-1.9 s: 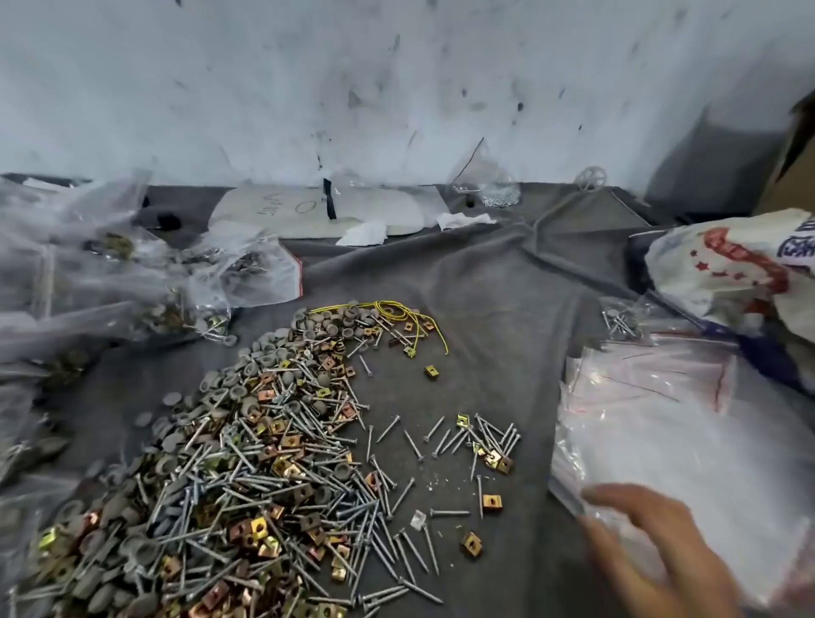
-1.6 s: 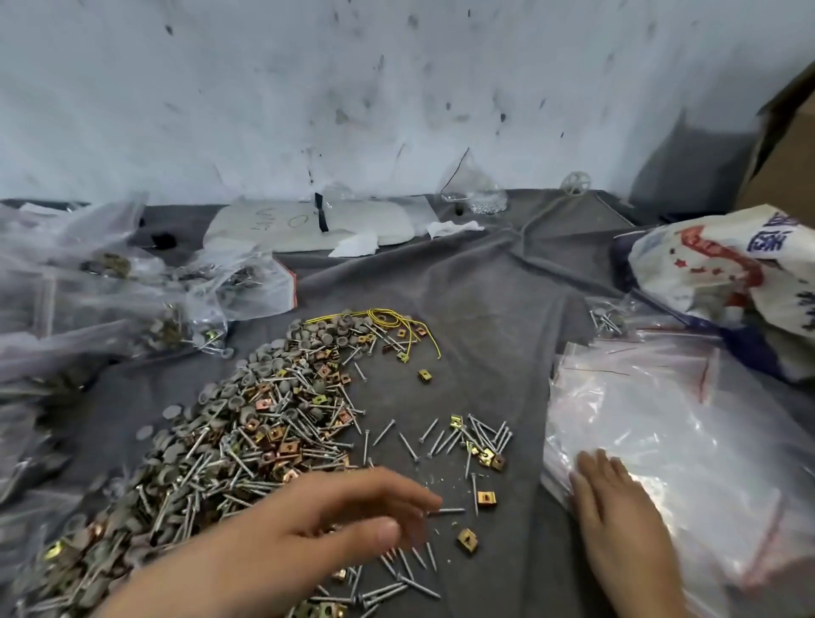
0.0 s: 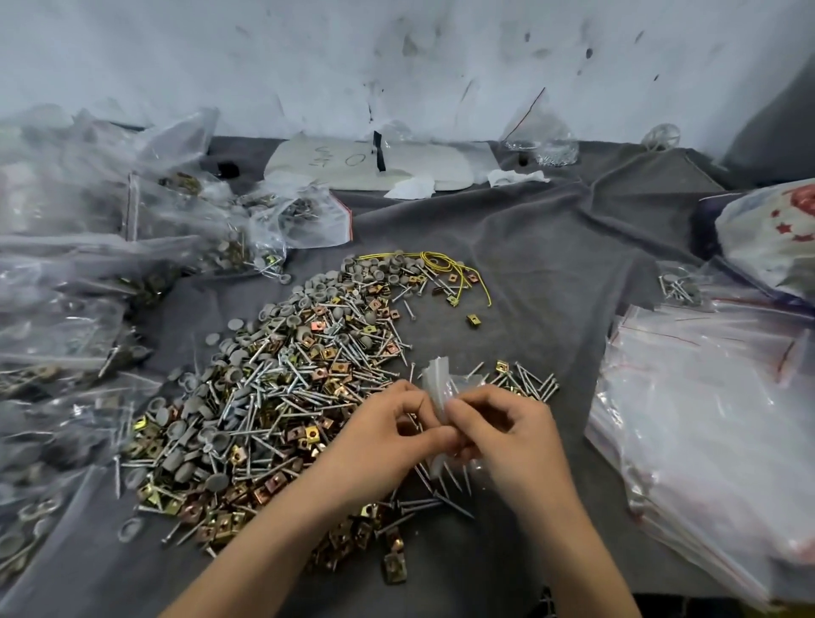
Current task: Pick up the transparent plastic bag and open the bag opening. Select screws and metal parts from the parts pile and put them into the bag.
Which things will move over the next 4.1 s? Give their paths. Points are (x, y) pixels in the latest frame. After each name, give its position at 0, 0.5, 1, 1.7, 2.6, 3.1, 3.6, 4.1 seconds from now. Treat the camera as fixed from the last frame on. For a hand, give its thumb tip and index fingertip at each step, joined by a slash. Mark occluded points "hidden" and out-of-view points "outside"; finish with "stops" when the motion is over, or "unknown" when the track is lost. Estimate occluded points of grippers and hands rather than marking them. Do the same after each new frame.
small clear zip bag: (442, 408) (469, 440) (407, 460) (426, 447) (428, 425) (442, 435) (438, 397) (451, 404)
silver screw: (452, 380) (452, 380) (452, 380) (468, 344) hidden hidden hidden hidden
silver screw: (485, 446) (485, 446) (485, 446) (485, 446) (483, 443) (466, 353) hidden hidden
silver screw: (515, 433) (515, 433) (515, 433) (515, 433) (515, 433) (515, 433) (514, 436) (501, 315)
left hand: (453, 436)/(437, 444) (456, 449)/(447, 451) (409, 392)/(398, 415) (400, 413)/(399, 417) (407, 388)/(410, 394) (429, 409)/(435, 411) (415, 373)/(415, 380) (425, 383)/(433, 387)
right hand: (444, 405)/(441, 416) (479, 417)/(468, 372) (495, 373)/(493, 356) (473, 342)/(468, 338) (471, 450)/(468, 434) (464, 337)/(458, 318) (502, 426)/(510, 419) (511, 295)/(518, 283)

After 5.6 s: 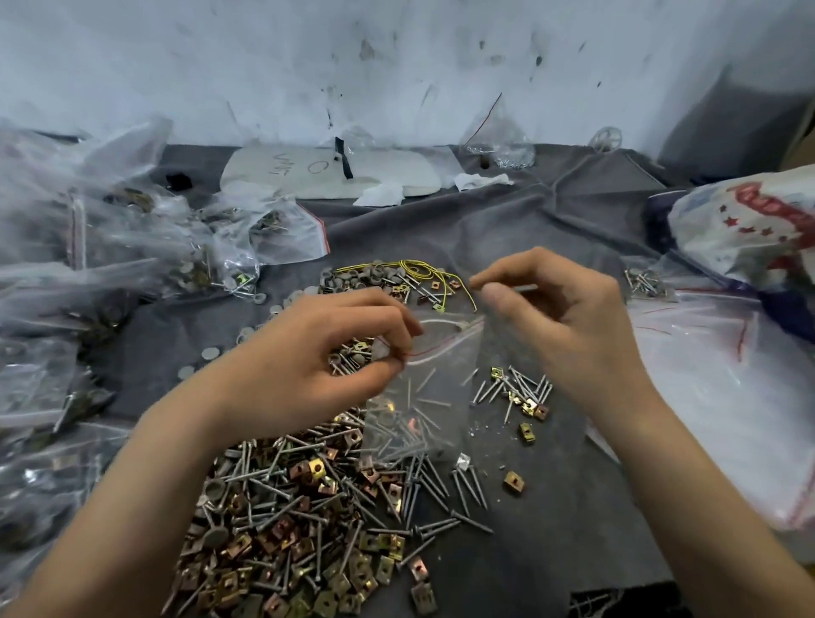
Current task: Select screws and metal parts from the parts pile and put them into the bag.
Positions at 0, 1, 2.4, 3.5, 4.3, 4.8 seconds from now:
small clear zip bag: (418, 389) (397, 376) (398, 367) (434, 354) (432, 376) (357, 330)
brass clip nut: (513, 482) (513, 482) (513, 482) (451, 391) (455, 374) (475, 406)
left hand: (408, 361)/(409, 367) (380, 350)/(382, 362) (377, 339)/(381, 347) (454, 414)/(445, 379) (440, 384)/(437, 373) (355, 326)/(362, 289)
right hand: (476, 290)/(474, 283) (453, 277)/(436, 259) (499, 437)/(504, 432) (451, 413)/(447, 389) (447, 394)/(455, 366) (469, 333)/(475, 326)

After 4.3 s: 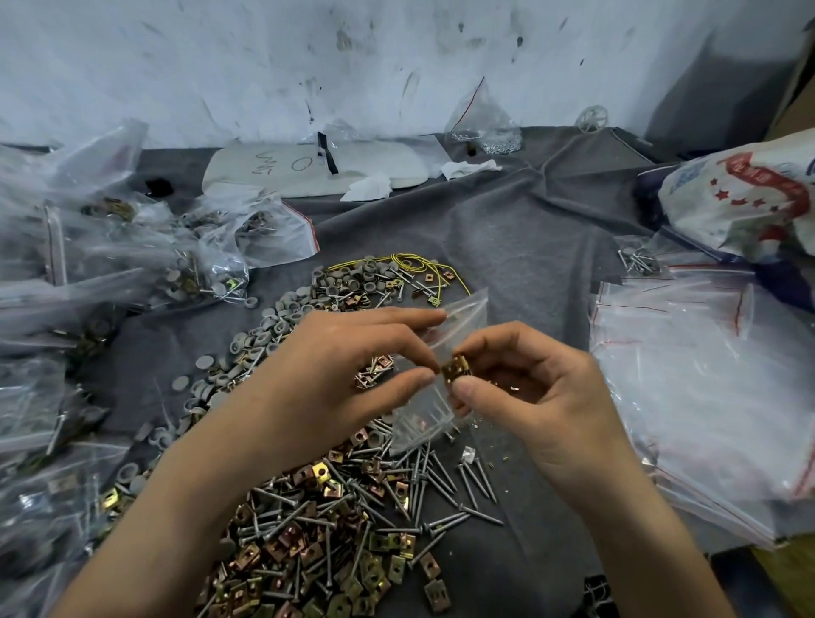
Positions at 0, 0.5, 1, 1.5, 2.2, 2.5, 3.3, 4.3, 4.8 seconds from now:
small clear zip bag: (433, 372) (352, 330) (356, 349) (378, 343) (397, 350) (383, 369) (378, 372) (371, 380) (382, 365)
brass clip nut: (456, 370) (475, 398) stops
yellow-green metal clip nut: (458, 318) (458, 318) (436, 309) (410, 314) (406, 315) (403, 321) (367, 308) (357, 304) (392, 282)
left hand: (441, 380)/(437, 369) (350, 326)/(355, 287) (344, 317)/(370, 291) (431, 350)/(414, 303) (404, 321)/(427, 287) (407, 331)/(426, 309) (385, 286)/(405, 311) (368, 269)/(400, 305) (385, 279)/(415, 304)
right hand: (450, 390)/(455, 361) (466, 324)/(473, 317) (440, 305)/(436, 294) (431, 303)/(413, 300) (394, 333)/(407, 297) (385, 338)/(416, 301) (362, 322)/(374, 297) (355, 312)/(369, 294) (381, 299)/(394, 268)

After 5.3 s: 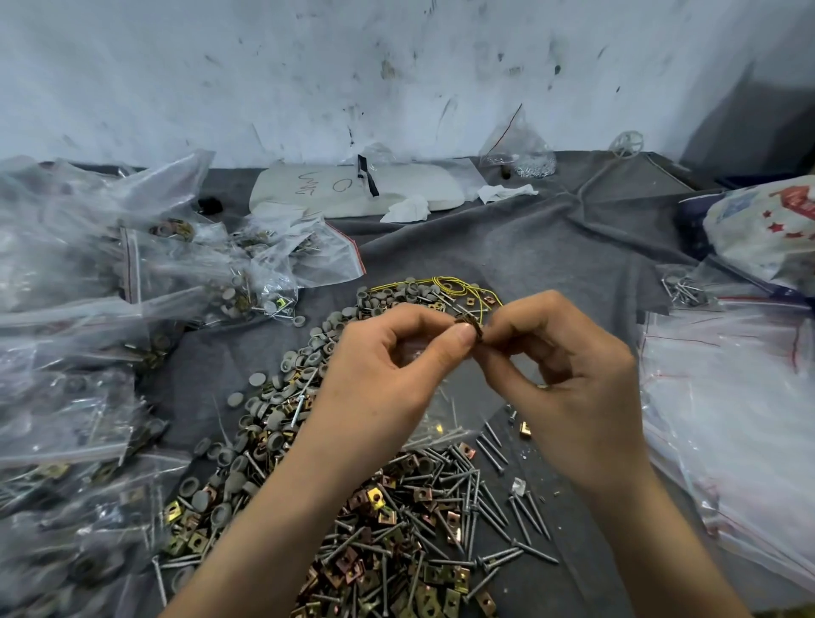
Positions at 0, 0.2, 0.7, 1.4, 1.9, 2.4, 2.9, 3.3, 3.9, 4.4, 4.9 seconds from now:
small clear zip bag: (446, 401) (445, 401) (456, 405) (453, 415) (474, 433) (474, 453) (464, 445) (472, 445) (390, 374) (314, 374) (313, 364)
yellow-green metal clip nut: (476, 330) (474, 331) (484, 380) (497, 379) (498, 393) (473, 420) (471, 408) (476, 409) (523, 369) (518, 366) (512, 362)
left hand: (490, 324)/(483, 338) (496, 337)/(482, 340) (485, 394)/(479, 380) (495, 388)/(488, 379) (486, 383)/(498, 388) (468, 424)/(475, 422) (466, 412)/(467, 407) (473, 415)/(469, 413) (367, 337)/(384, 318) (342, 332)/(348, 305) (297, 309)/(305, 295)
right hand: (469, 342)/(482, 333) (469, 352)/(480, 343) (489, 392)/(475, 336) (503, 401)/(495, 337) (506, 402)/(500, 355) (484, 431)/(486, 391) (472, 418)/(490, 379) (483, 418)/(499, 378) (523, 372)/(527, 367) (473, 321)/(476, 314) (487, 340)/(477, 338)

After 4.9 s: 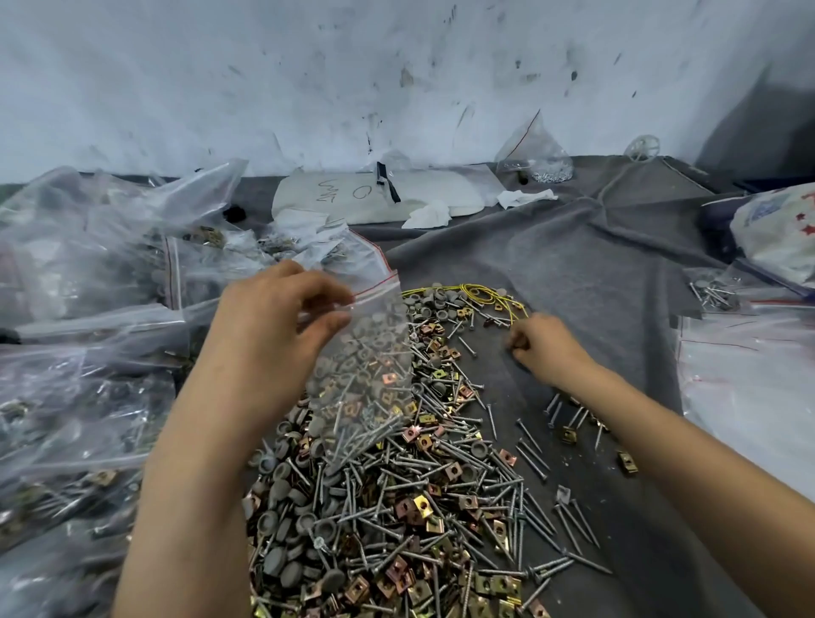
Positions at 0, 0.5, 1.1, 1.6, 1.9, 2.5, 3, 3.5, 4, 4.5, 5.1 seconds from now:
small clear zip bag: (363, 370) (428, 365) (430, 343) (412, 331) (426, 332) (411, 323) (411, 328) (420, 331) (443, 335) (412, 324) (392, 322)
copper-tinted clip nut: (514, 342) (528, 293) (502, 263) hidden hidden hidden hidden hidden hidden hidden hidden
bronze clip nut: hidden hidden hidden (457, 354) (469, 242) hidden hidden hidden hidden hidden hidden
brass clip nut: hidden hidden hidden hidden hidden hidden (455, 368) (475, 287) (514, 269) hidden hidden
left hand: (346, 315)/(354, 301) (426, 338)/(428, 335) (434, 331)/(438, 335) (414, 319)/(419, 323) (428, 325)/(428, 328) (419, 307)/(413, 315) (416, 309)/(417, 316) (429, 330)/(426, 336) (443, 344)/(445, 344) (411, 315)/(417, 314) (378, 288)/(386, 284)
right hand: (518, 345)/(507, 343) (523, 286)/(530, 276) (499, 267)/(495, 262) (459, 357)/(456, 348) (466, 253)/(472, 239) (446, 370)/(436, 365) (445, 370)/(443, 368) (477, 288)/(479, 277) (526, 275)/(512, 261) (479, 331)/(470, 324) (425, 418)/(418, 412)

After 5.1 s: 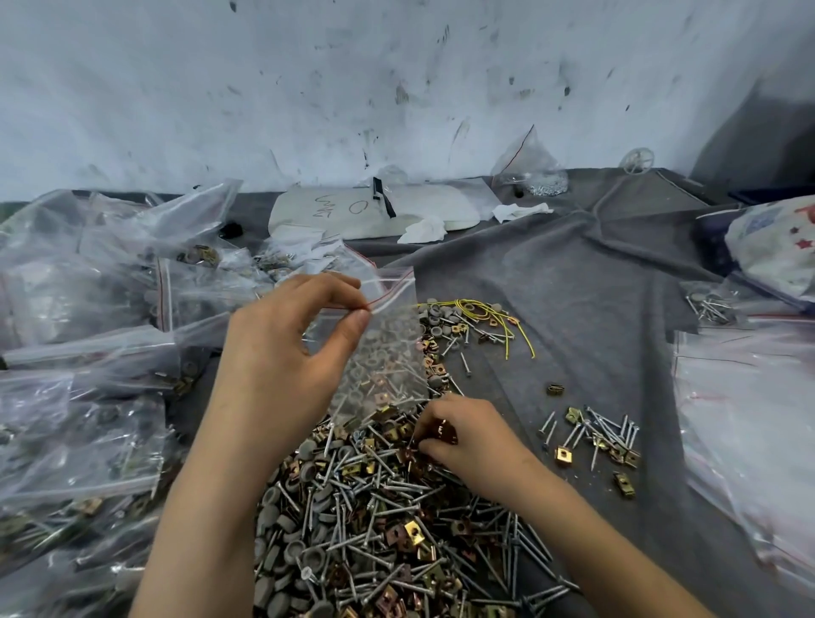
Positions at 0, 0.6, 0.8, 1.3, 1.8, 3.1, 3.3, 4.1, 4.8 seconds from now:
small clear zip bag: (379, 347) (401, 361) (397, 353) (381, 348) (404, 351) (404, 350) (428, 366) (422, 367) (463, 378)
brass clip nut: (418, 442) (405, 301) hidden hidden hidden hidden hidden hidden hidden
brass clip nut: hidden hidden hidden (405, 430) (455, 283) hidden hidden hidden hidden
brass clip nut: hidden hidden hidden hidden hidden (465, 304) (449, 290) hidden hidden
copper-tinted clip nut: hidden hidden hidden hidden hidden hidden hidden (470, 459) (467, 420)
left hand: (365, 312)/(373, 308) (398, 339)/(404, 331) (388, 330)/(395, 327) (365, 321)/(375, 315) (397, 338)/(404, 333) (400, 337)/(405, 334) (430, 346)/(430, 344) (416, 349)/(421, 346) (459, 366)/(459, 362)
right hand: (418, 438)/(411, 432) (414, 294)/(409, 286) (447, 290)/(434, 265) (404, 430)/(393, 414) (448, 292)/(463, 276) (460, 312)/(464, 301) (451, 291)/(444, 284) (464, 473)/(460, 450) (516, 326)/(521, 314)

